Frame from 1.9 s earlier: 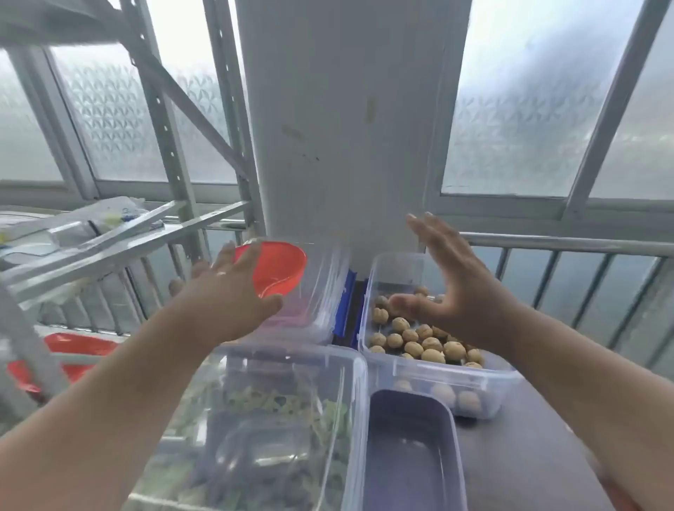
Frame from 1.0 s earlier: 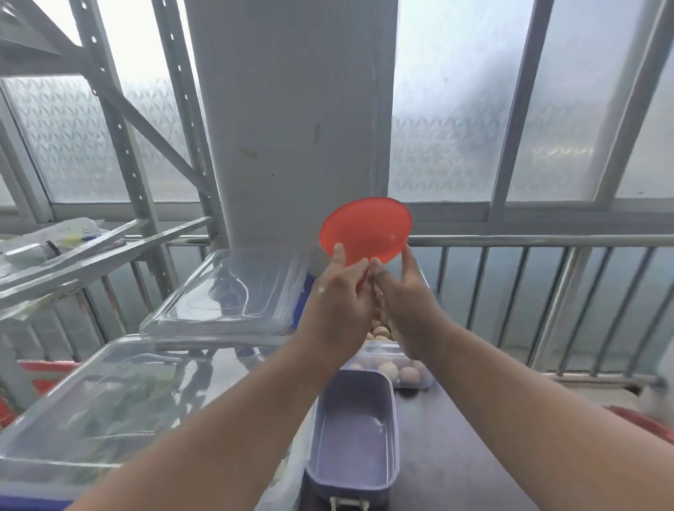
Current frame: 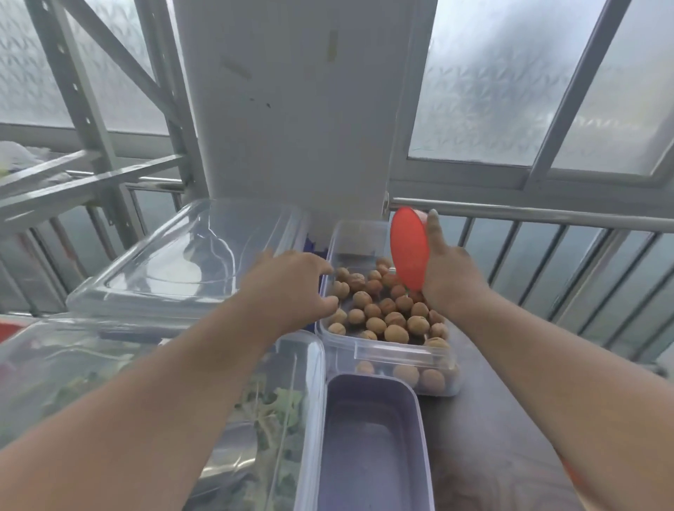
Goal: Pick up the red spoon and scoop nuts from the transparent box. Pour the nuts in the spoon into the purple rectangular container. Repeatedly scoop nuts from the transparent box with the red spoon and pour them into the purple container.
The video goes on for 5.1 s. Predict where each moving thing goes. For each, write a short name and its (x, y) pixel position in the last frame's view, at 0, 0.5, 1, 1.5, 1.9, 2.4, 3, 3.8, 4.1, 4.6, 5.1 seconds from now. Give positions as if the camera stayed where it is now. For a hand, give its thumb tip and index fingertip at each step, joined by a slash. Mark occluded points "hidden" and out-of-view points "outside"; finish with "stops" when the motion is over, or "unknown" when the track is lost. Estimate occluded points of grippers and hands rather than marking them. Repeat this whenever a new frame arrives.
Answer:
red plastic scoop: (409, 249) (375, 270) (373, 274) (399, 263) (430, 278) (423, 324) (424, 347) (434, 345) (445, 287) (407, 267) (383, 292)
scoopful of walnuts: hidden (349, 291) (346, 289) (371, 276) (397, 299) (389, 358) (393, 379) (363, 504) stops
left hand: (334, 294)/(334, 266) (332, 307)/(330, 285) (332, 307)/(329, 288) (338, 304)/(336, 236) (340, 325)/(344, 283) (339, 324)/(347, 293) (338, 323)/(341, 292) (330, 316)/(317, 287) (330, 316)/(320, 291) (327, 308)/(323, 288) (327, 310)/(322, 289)
right hand: (428, 278)/(437, 208) (401, 294)/(402, 234) (382, 301)/(390, 275) (395, 308)/(433, 238) (442, 350)/(470, 249) (438, 420)/(481, 269) (464, 444)/(498, 312) (470, 447)/(517, 331) (459, 367)/(517, 257) (440, 309)/(425, 226) (422, 331)/(397, 250)

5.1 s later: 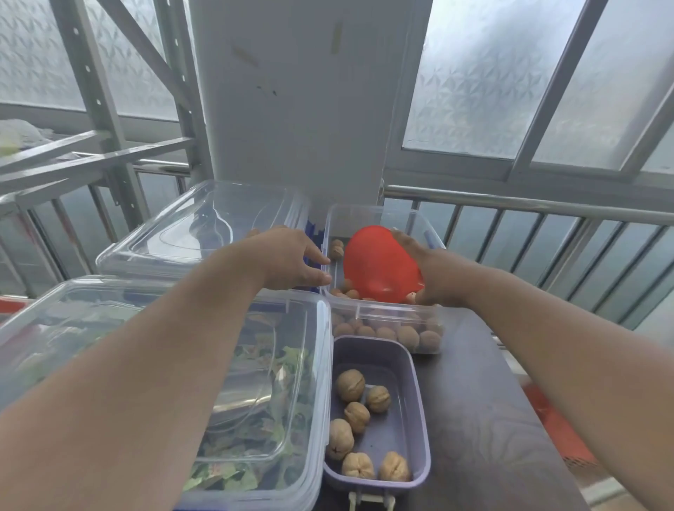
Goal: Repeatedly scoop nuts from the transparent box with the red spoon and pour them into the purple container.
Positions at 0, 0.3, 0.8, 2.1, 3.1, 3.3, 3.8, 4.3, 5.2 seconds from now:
red plastic scoop: (381, 263) (377, 266) (380, 252) (410, 297) (412, 225) (402, 244) (392, 266) (373, 269) (395, 248)
scoopful of walnuts: hidden (348, 287) (360, 274) (390, 332) (358, 373) stops
scoopful of walnuts: hidden hidden hidden hidden hidden hidden (352, 292) (350, 291) (365, 259)
right hand: (415, 298)/(394, 226) (407, 301)/(387, 227) (407, 290)/(408, 217) (463, 366)/(467, 269) (453, 253)/(421, 193) (442, 255)/(404, 209) (426, 300)/(403, 227) (393, 306)/(387, 238) (412, 269)/(421, 222)

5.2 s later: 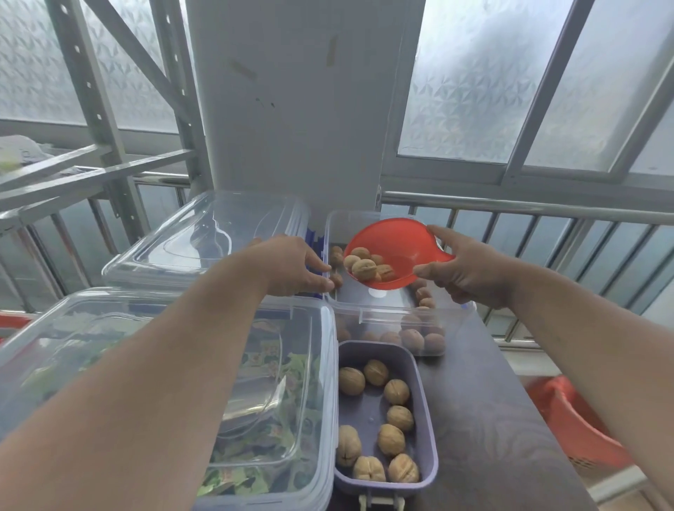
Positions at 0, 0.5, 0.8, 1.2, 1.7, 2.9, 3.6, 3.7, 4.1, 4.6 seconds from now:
red plastic scoop: (395, 253) (411, 264) (426, 279) (432, 293) (436, 291) (433, 294) (423, 290) (427, 285) (430, 256) (381, 228)
scoopful of walnuts: (366, 264) (379, 273) (391, 291) (402, 313) (408, 312) (413, 321) (381, 406) stops
right hand: (413, 272)/(419, 227) (440, 295)/(444, 238) (459, 323)/(466, 246) (461, 349)/(481, 247) (464, 350)/(490, 242) (464, 355)/(486, 247) (464, 364)/(481, 255) (459, 359)/(490, 253) (442, 299)/(479, 234) (387, 256)/(407, 195)

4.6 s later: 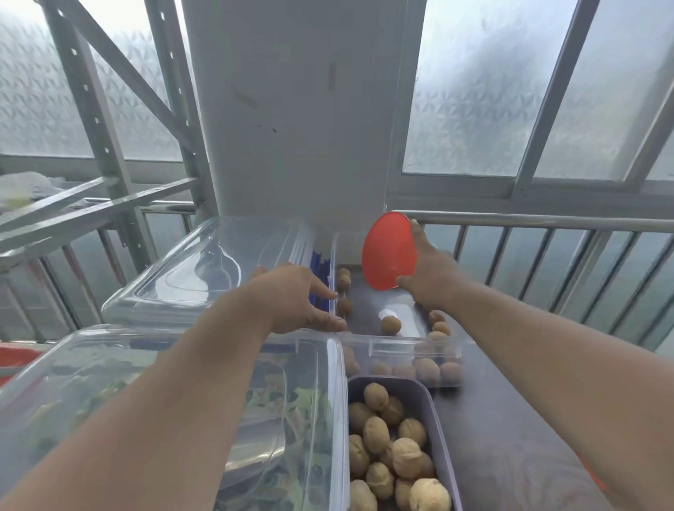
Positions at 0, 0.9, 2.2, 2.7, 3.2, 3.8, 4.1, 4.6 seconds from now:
red plastic scoop: (389, 251) (353, 269) (389, 294) (417, 280) (438, 319) (437, 366) (433, 370) (444, 348)
scoopful of walnuts: hidden (347, 308) (356, 312) (384, 292) (404, 343) (410, 384) (408, 409) (403, 437)
right hand: (396, 279)/(414, 216) (368, 297)/(357, 233) (419, 317)/(403, 259) (459, 314)/(449, 248) (492, 387)/(485, 268) (490, 434)/(505, 320) (493, 445)/(486, 332) (497, 427)/(507, 316)

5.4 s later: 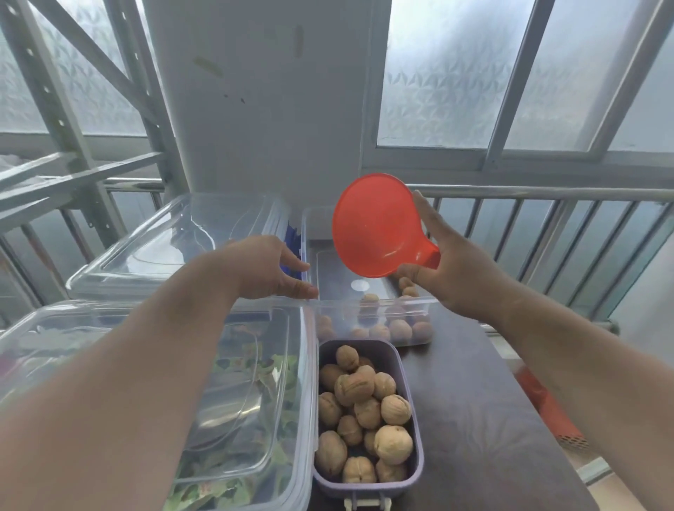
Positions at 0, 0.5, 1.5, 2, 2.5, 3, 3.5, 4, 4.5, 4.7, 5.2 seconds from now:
red plastic scoop: (379, 227) (371, 232) (355, 285) (358, 286) (373, 250) (391, 278) (415, 292) (402, 298) (400, 291) (406, 280) (391, 235)
scoopful of walnuts: hidden hidden (330, 320) (338, 304) (352, 269) (363, 303) (390, 320) (376, 348) (369, 357) stops
right hand: (402, 268)/(417, 186) (397, 251)/(373, 200) (388, 294)/(357, 250) (382, 304)/(368, 259) (409, 291)/(405, 217) (421, 341)/(444, 227) (452, 371)/(471, 267) (448, 372)/(453, 285) (448, 367)/(459, 279) (443, 362)/(471, 263) (406, 276)/(428, 204)

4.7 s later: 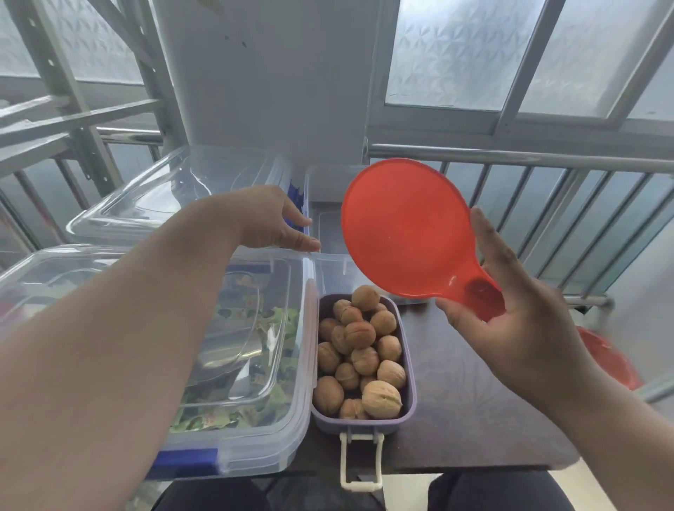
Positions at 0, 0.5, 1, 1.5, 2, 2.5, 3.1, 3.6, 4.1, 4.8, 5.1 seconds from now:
red plastic scoop: (411, 231) (397, 190) (390, 190) (392, 225) (377, 234) (364, 241) (356, 238) (358, 240) (371, 197) (345, 220) (356, 202)
scoopful of walnuts: hidden hidden hidden hidden hidden hidden (341, 247) (337, 254) (351, 215) (327, 236) (332, 209)
right hand: (442, 313)/(479, 213) (410, 232)/(437, 157) (421, 197)/(398, 148) (430, 238)/(394, 185) (425, 234)/(365, 194) (406, 242)/(361, 197) (400, 251)/(359, 204) (395, 253)/(372, 215) (403, 221)/(400, 170) (365, 237)/(364, 219) (376, 228)/(379, 203)

